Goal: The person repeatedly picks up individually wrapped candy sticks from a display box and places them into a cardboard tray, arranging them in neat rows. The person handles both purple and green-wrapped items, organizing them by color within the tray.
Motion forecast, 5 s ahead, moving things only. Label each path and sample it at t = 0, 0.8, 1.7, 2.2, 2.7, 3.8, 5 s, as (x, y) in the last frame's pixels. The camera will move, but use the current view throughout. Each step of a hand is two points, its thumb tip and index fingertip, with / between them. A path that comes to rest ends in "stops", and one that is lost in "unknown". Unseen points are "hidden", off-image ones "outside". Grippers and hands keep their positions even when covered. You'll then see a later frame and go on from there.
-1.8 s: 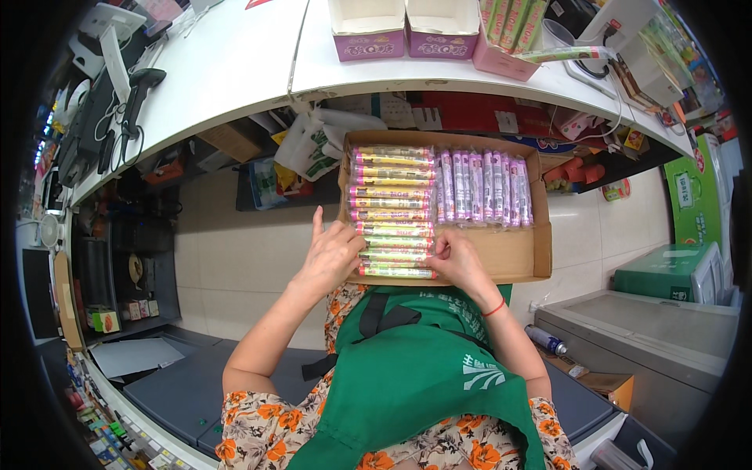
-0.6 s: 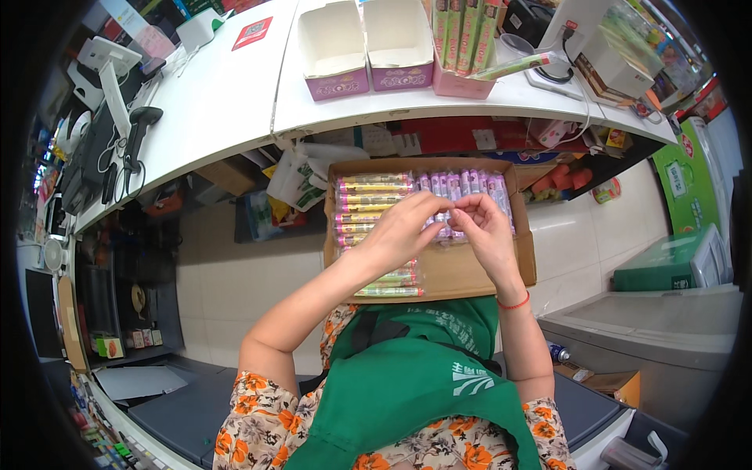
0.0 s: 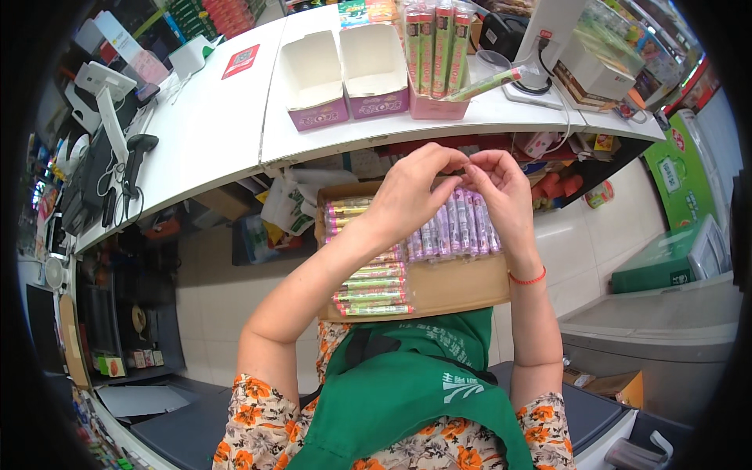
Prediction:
green wrapped candy stick: (485, 85) (487, 83) (489, 50) (462, 38) (422, 107) (389, 215) (379, 299)
left hand: (455, 179)/(461, 158) (470, 99)/(477, 76) (485, 61)/(492, 38) (468, 48)/(457, 18) (411, 109)/(400, 81) (361, 220)/(351, 196) (348, 307)/(346, 297)
right hand: (470, 166)/(471, 159) (489, 97)/(491, 90) (493, 63)/(494, 56) (466, 75)/(475, 56) (455, 143)/(456, 118) (438, 227)/(435, 212) (408, 301)/(407, 292)

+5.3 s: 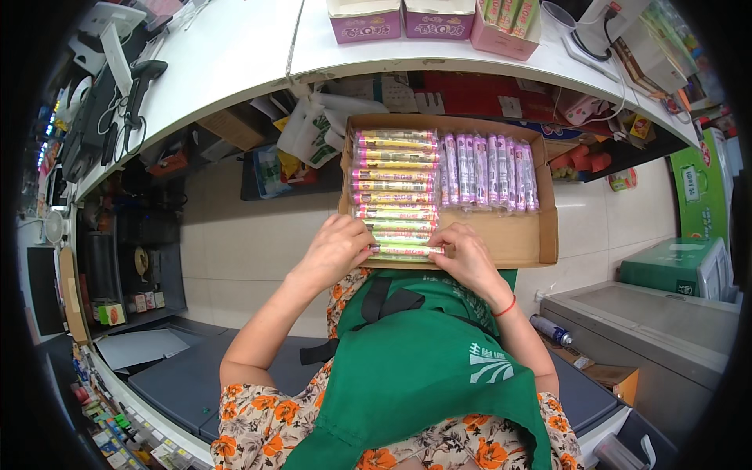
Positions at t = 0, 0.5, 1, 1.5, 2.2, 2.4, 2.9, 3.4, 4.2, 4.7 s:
left hand: (371, 253)/(369, 244) (368, 253)/(368, 244) (396, 243)/(396, 229) (438, 203)/(444, 186) (478, 99)/(485, 79) (483, 72)/(492, 53) (484, 30)/(490, 4) (478, 5)/outside outside outside
right hand: (433, 255)/(434, 246) (434, 255)/(437, 249) (432, 239)/(436, 236) (450, 195)/(451, 192) (490, 93)/(491, 92) (495, 67)/(496, 64) (496, 20)/(500, 7) (488, 9)/outside (492, 9)/outside (506, 1)/outside

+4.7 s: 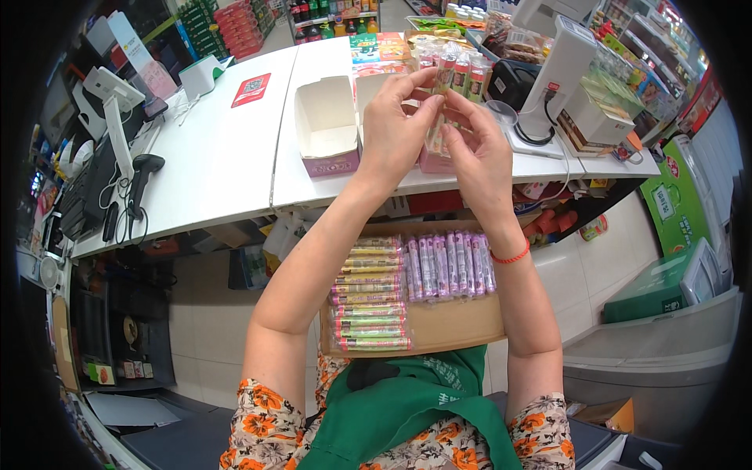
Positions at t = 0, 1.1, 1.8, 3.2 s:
green wrapped candy stick: (439, 103) (430, 143) (406, 224) (380, 285)
left hand: (440, 99)/(433, 71) (418, 138)/(406, 118) (375, 226)/(358, 190) (346, 294)/(345, 278)
right hand: (445, 126)/(448, 91) (443, 172)/(447, 149) (433, 239)/(431, 222) (418, 288)/(411, 277)

